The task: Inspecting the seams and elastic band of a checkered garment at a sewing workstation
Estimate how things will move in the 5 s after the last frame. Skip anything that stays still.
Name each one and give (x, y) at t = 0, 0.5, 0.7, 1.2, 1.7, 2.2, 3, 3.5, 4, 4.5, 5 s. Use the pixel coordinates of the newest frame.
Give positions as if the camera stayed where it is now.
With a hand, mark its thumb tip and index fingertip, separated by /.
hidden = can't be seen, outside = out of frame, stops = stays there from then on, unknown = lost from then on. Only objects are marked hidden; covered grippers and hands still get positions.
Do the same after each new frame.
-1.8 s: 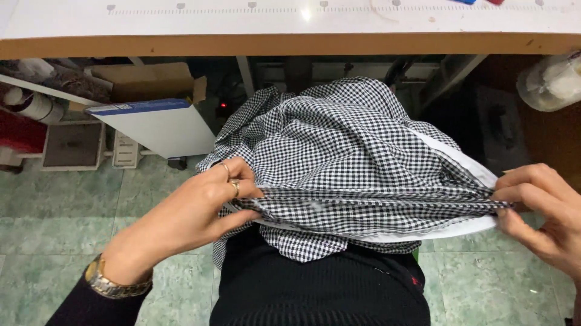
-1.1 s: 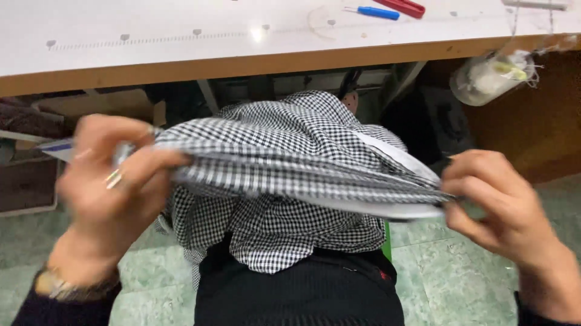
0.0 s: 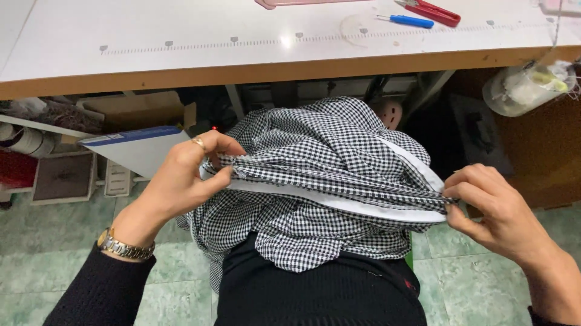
left hand: (228, 169)/(242, 154) (226, 171)/(250, 167) (242, 179)/(253, 153) (238, 156)/(241, 155) (232, 151)/(251, 153) (296, 189)/(303, 186) (235, 152)/(248, 135) (236, 152)/(241, 158) (230, 161)/(235, 166) (215, 179)/(220, 176) (212, 182)/(215, 185)
right hand: (447, 205)/(448, 201) (445, 204)/(445, 198) (445, 202)/(446, 196) (445, 196)/(449, 195) (440, 189)/(444, 188) (439, 188)/(446, 191) (442, 192)/(445, 192) (458, 189)/(463, 185) (453, 188)/(456, 185) (450, 191)/(454, 190) (449, 192)/(453, 191)

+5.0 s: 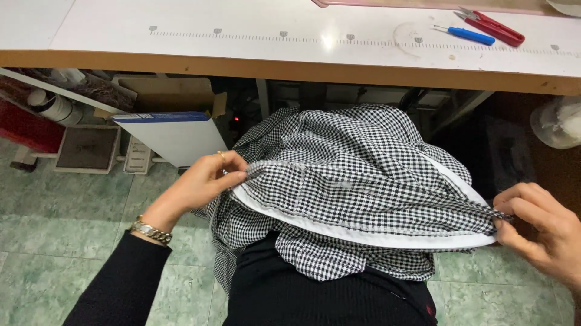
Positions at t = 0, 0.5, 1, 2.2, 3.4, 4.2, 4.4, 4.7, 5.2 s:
black-and-white checkered garment with white elastic band: (340, 190) (338, 192) (344, 187) (371, 189) (366, 189) (369, 187) (362, 188) (363, 195) (353, 198)
left hand: (245, 175)/(247, 178) (204, 170)/(208, 173) (193, 163)/(190, 166) (288, 223)/(287, 206) (240, 190)/(245, 187) (247, 207)/(249, 214) (241, 213)/(246, 218) (240, 215)/(249, 212) (237, 215)/(242, 206)
right hand: (493, 221)/(498, 220) (496, 221)/(499, 217) (477, 245)/(482, 234) (468, 276)/(471, 251) (479, 242)/(481, 243) (474, 257)/(473, 251) (468, 257)/(466, 252) (466, 259)/(464, 250) (462, 253)/(458, 249)

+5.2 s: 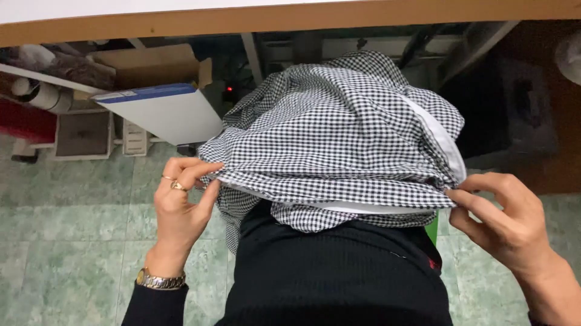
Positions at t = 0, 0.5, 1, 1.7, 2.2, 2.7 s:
black-and-white checkered garment with white elastic band: (336, 147) (334, 147) (343, 144) (354, 141) (351, 140) (384, 111)
left hand: (216, 176)/(218, 166) (216, 179)/(219, 165) (429, 210)/(443, 173) (436, 175)/(426, 176) (432, 176)/(429, 176) (432, 157)/(431, 152)
right hand: (457, 195)/(451, 190) (457, 193)/(450, 190) (463, 187)/(467, 183) (507, 152)/(497, 146) (457, 172)/(445, 185) (483, 89)/(453, 55)

